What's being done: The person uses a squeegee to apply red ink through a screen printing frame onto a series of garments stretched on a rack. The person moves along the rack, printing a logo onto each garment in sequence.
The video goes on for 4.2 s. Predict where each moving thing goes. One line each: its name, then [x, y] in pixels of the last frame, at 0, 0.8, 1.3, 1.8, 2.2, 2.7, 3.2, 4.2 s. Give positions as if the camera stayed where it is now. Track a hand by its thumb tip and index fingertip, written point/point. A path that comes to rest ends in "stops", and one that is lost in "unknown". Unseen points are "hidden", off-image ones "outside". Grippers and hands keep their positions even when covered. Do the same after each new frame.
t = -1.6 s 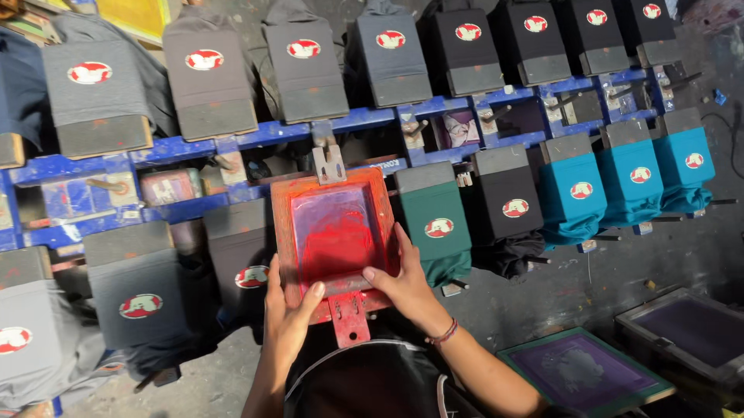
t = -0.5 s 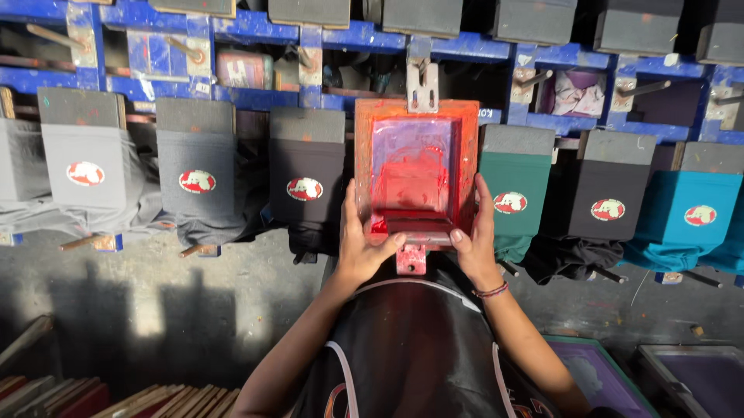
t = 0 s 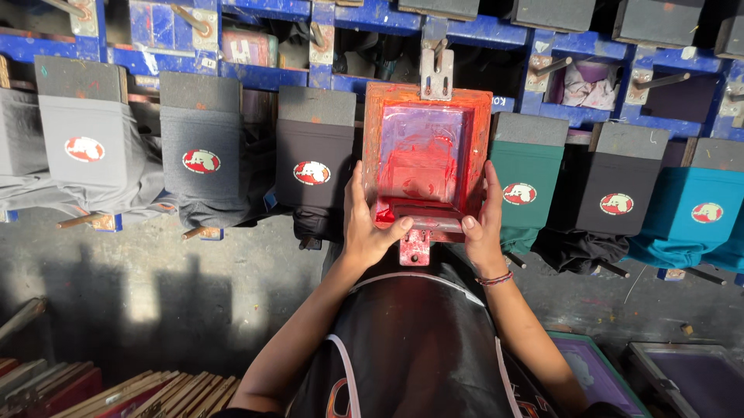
orange wooden screen printing frame: [424, 161] [422, 157] [426, 157] [548, 178] [556, 170] [556, 172] [557, 175] [672, 187]
red-stained squeegee: [424, 218] [419, 210] [422, 215] [557, 213] [552, 222] [534, 205] [552, 232] [665, 227]
left hand: [410, 223]/[357, 160] [410, 225]/[357, 155] [410, 221]/[359, 158] [561, 216]/[477, 170] [549, 227]/[486, 173] [543, 231]/[479, 174] [552, 244]/[479, 173] [693, 233]/[605, 185]
right hand: [460, 220]/[488, 162] [439, 220]/[423, 212] [455, 213]/[485, 156] [599, 201]/[599, 177] [592, 221]/[605, 170] [551, 216]/[535, 206] [547, 265]/[588, 176] [705, 223]/[709, 182]

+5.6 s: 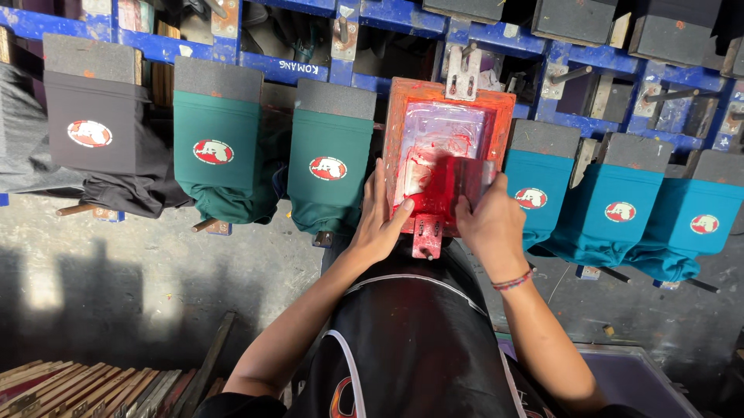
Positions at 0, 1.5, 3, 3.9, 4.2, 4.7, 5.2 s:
orange wooden screen printing frame: [445, 157] [445, 155] [567, 168] [569, 174] [564, 176] [654, 208] [687, 194]
red-stained squeegee: [467, 188] [433, 199] [562, 216] [547, 229] [561, 235] [657, 251] [682, 232]
left hand: [411, 202]/[379, 160] [414, 210]/[378, 160] [560, 215]/[496, 169] [557, 248]/[493, 178] [556, 244]/[491, 178] [668, 250]/[578, 189] [725, 236]/[628, 184]
right hand: [464, 202]/[491, 186] [455, 210]/[439, 202] [604, 212]/[615, 172] [565, 235]/[545, 224] [578, 255]/[635, 182] [706, 250]/[693, 215] [715, 223]/[709, 188]

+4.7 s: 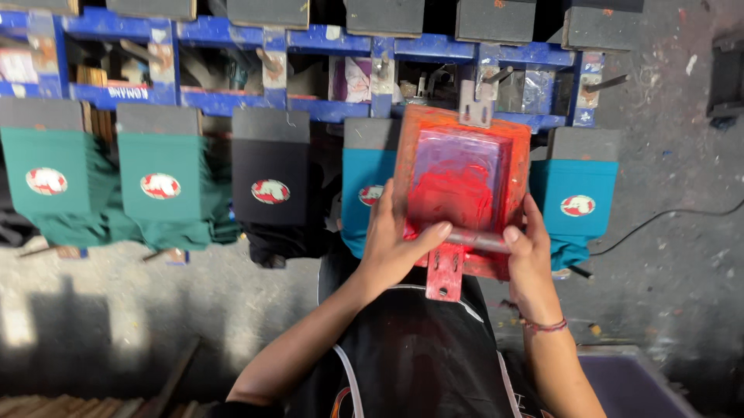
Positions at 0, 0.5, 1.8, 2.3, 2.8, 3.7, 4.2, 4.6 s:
orange wooden screen printing frame: [459, 192] [506, 173] [499, 179] [582, 202] [624, 180] [629, 183] stops
red-stained squeegee: [467, 237] [510, 214] [507, 236] [589, 249] [624, 227] [618, 194] [629, 203] [595, 224]
left hand: [445, 234]/[387, 180] [514, 214]/[438, 170] [494, 251]/[431, 185] [589, 252]/[506, 190] [632, 233]/[552, 189] [619, 233]/[549, 190] [611, 223]/[549, 187] [591, 218]/[551, 192]
right hand: [510, 231]/[527, 195] [547, 202]/[557, 165] [531, 261]/[568, 179] [635, 245]/[636, 205] [664, 220]/[667, 172] [633, 211]/[630, 194] [628, 217]/[647, 200] [622, 224]/[600, 224]

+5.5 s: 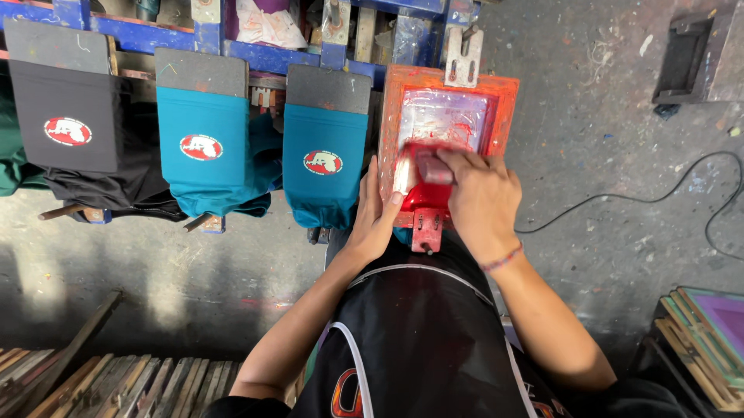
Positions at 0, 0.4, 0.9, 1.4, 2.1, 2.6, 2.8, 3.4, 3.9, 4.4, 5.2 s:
orange wooden screen printing frame: [445, 149] [444, 144] [445, 145] [444, 148] [653, 174] outside outside outside outside outside outside
red-stained squeegee: [442, 167] [438, 169] [435, 184] [444, 214] [639, 247] outside outside outside outside outside outside
left hand: [399, 191]/[373, 159] [403, 195]/[372, 156] [416, 214]/[373, 159] [429, 229]/[371, 158] [632, 251]/[549, 178] outside/[702, 150] outside/[660, 106] outside outside outside outside
right hand: [465, 176]/[441, 158] [460, 181]/[439, 162] [452, 187]/[431, 170] [466, 229]/[530, 156] [702, 259]/[697, 187] outside outside outside outside unknown

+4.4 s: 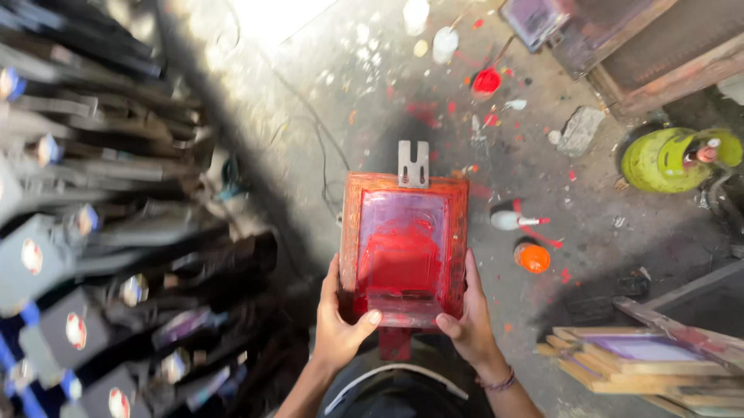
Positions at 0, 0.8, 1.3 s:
orange wooden screen printing frame: [403, 250] [575, 65] [525, 113]
red-stained squeegee: [405, 313] [544, 77] [502, 118]
left hand: [378, 313]/[336, 257] [537, 65]/[537, 31] [495, 113]/[503, 92]
right hand: [441, 318]/[469, 251] [569, 84]/[585, 111] [512, 125]/[534, 138]

